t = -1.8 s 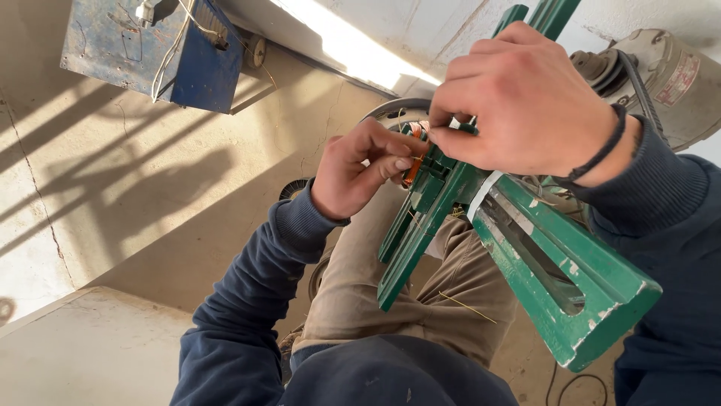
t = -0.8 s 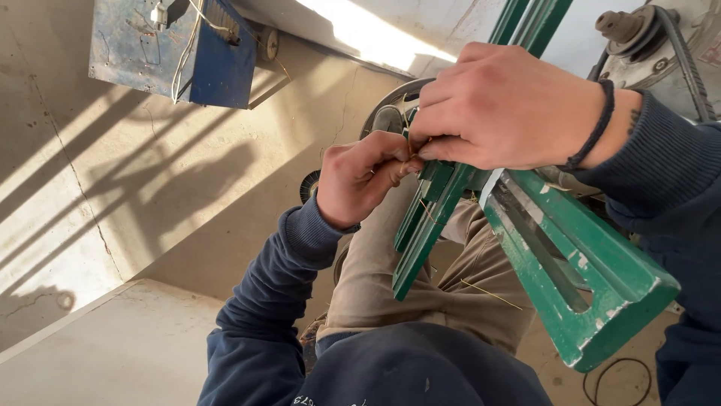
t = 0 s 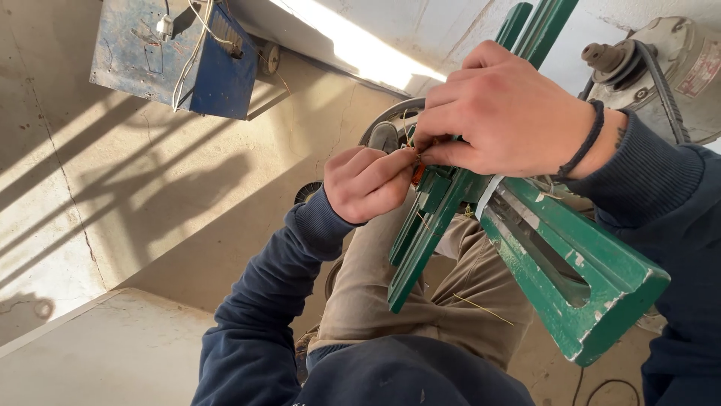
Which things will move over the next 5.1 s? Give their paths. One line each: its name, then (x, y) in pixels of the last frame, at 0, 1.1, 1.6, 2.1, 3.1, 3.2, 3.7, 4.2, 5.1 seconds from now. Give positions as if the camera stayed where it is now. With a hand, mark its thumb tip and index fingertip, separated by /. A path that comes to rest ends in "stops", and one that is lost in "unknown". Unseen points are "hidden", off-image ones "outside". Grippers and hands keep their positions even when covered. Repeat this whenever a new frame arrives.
green slotted winding frame with copper coils: (464, 180) (494, 241) stops
yellow tie wire: (483, 309) (483, 309) (506, 324) (523, 320) (538, 329) (531, 324) (540, 330) (535, 326) (547, 328)
left hand: (407, 169)/(404, 172) (355, 247)/(395, 249) (477, 367)/(490, 338) (489, 304)/(497, 302) (526, 330)/(524, 321) (523, 322)/(520, 313) (521, 315)/(513, 313) (515, 311)/(506, 314) (528, 335)/(549, 335)
right hand: (432, 157)/(425, 140) (652, 327)/(652, 319) (512, 321)/(519, 311) (521, 324)/(527, 324) (530, 315)/(523, 316) (530, 315)/(525, 316) (542, 323)/(527, 321) (531, 325)/(534, 312) (518, 328)/(516, 321)

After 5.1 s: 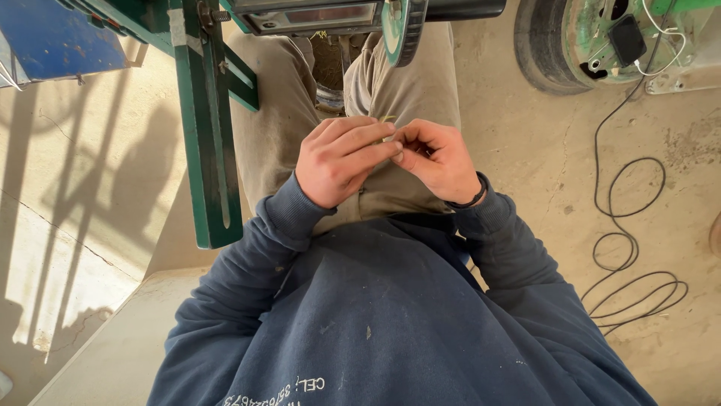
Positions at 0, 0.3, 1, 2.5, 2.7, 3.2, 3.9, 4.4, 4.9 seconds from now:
yellow tie wire: (389, 130) (380, 158) (388, 151) (395, 161) (415, 176) (316, 379) (329, 208) (333, 189) (289, 158)
left hand: (380, 151)/(392, 137) (367, 153)/(380, 143) (383, 169)/(385, 157) (393, 171)/(397, 121) (381, 193)/(377, 190) (228, 367)/(237, 386) (312, 209)/(331, 175) (343, 193)/(341, 181) (304, 175)/(297, 173)
right hand: (394, 154)/(396, 149) (393, 158)/(392, 153) (396, 158)/(392, 156) (422, 154)/(426, 147) (457, 174)/(460, 167) (493, 304)/(521, 301) (349, 203)/(348, 193) (358, 194)/(357, 186) (364, 171)/(360, 148)

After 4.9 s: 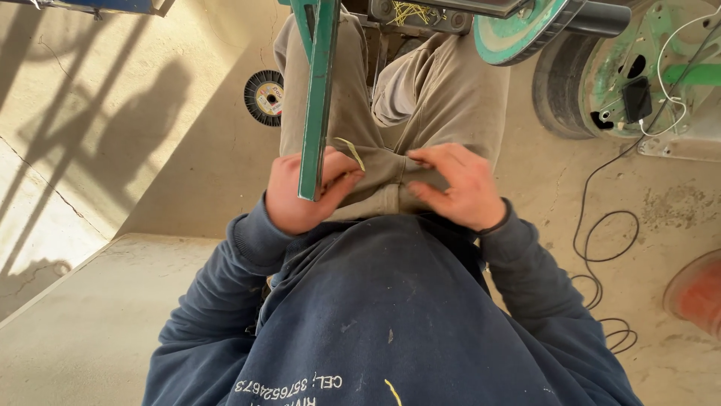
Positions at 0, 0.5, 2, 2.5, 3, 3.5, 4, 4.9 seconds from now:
yellow tie wire: (353, 152) (339, 144) outside outside outside outside outside outside
left hand: (356, 172)/(350, 168) (302, 149)/(302, 149) (277, 93)/(288, 72) outside outside outside outside outside
right hand: (408, 180)/(412, 158) (396, 177)/(398, 171) outside outside outside outside outside outside

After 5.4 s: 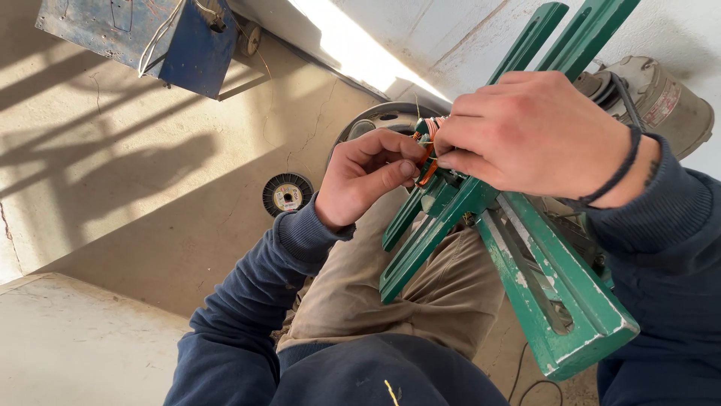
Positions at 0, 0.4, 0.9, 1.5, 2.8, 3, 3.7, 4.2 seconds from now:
yellow tie wire: (429, 151) (434, 154) (412, 145) (419, 149) (411, 152) (414, 146) (415, 153) (415, 158)
left hand: (407, 167)/(417, 153) (423, 170)/(424, 155) (407, 154)/(412, 146) (404, 161)/(414, 155) (421, 160)/(416, 140) (408, 159)/(404, 148) (400, 159)/(406, 153) (408, 155)/(407, 161)
right hand: (449, 166)/(444, 140) (442, 149)/(450, 123) (433, 161)/(446, 145) (434, 153)/(432, 137) (422, 154)/(433, 140) (424, 151)/(419, 121) (429, 152)/(419, 128) (433, 148)/(436, 141)

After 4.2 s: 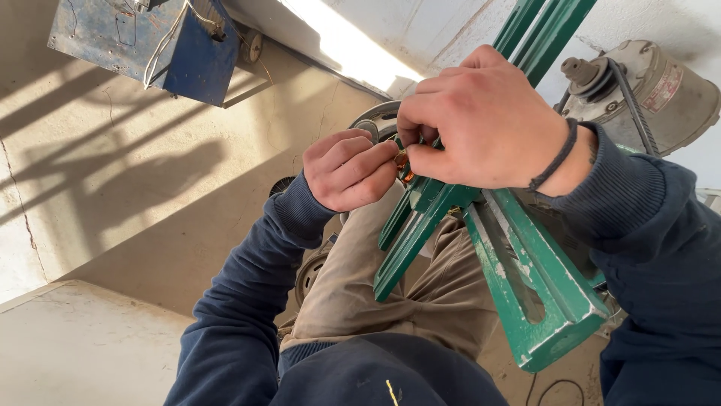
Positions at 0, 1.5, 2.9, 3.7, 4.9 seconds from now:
green slotted winding frame with copper coils: (455, 192) (484, 176) (477, 175) (484, 176) (421, 168)
yellow tie wire: (402, 158) (411, 171) hidden hidden hidden
short yellow tie wire: (392, 392) hidden (416, 167) (408, 167) (414, 188)
left hand: (396, 155)/(393, 162) (371, 403)/(399, 393) (409, 180)/(406, 166) (361, 164)/(360, 147) (344, 175)/(353, 212)
right hand: (418, 147)/(421, 140) (508, 68)/(507, 53) (463, 93)/(476, 75) (464, 97)/(472, 72) (431, 339)/(477, 303)

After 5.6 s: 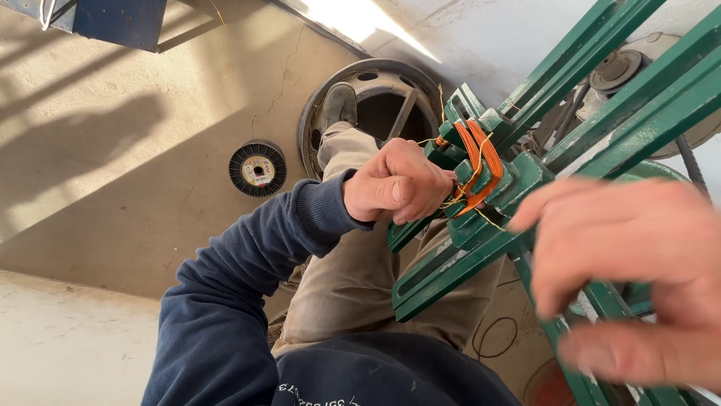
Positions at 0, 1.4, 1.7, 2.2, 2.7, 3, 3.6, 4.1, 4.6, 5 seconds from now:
short yellow tie wire: (475, 210) (448, 188) (435, 188) (469, 198) (456, 183) (448, 174) (430, 154) (445, 162) (443, 159) hidden
left hand: (401, 191)/(389, 220) (408, 208)/(414, 165) (375, 190)/(371, 178) (446, 239)/(443, 245) (470, 182)/(479, 155) (452, 176)/(461, 159) (410, 164)/(419, 159) (429, 166)/(435, 179) (430, 175)/(436, 179) (412, 197)/(417, 195)
right hand: (541, 344)/(545, 303) (496, 193)/(517, 191) (498, 193)/(514, 188) (501, 215)/(513, 201) (499, 132)/(491, 116) (480, 128)/(472, 109) (455, 173)/(460, 144) (465, 170)/(470, 152) (462, 172)/(469, 153) (477, 105)/(502, 105)

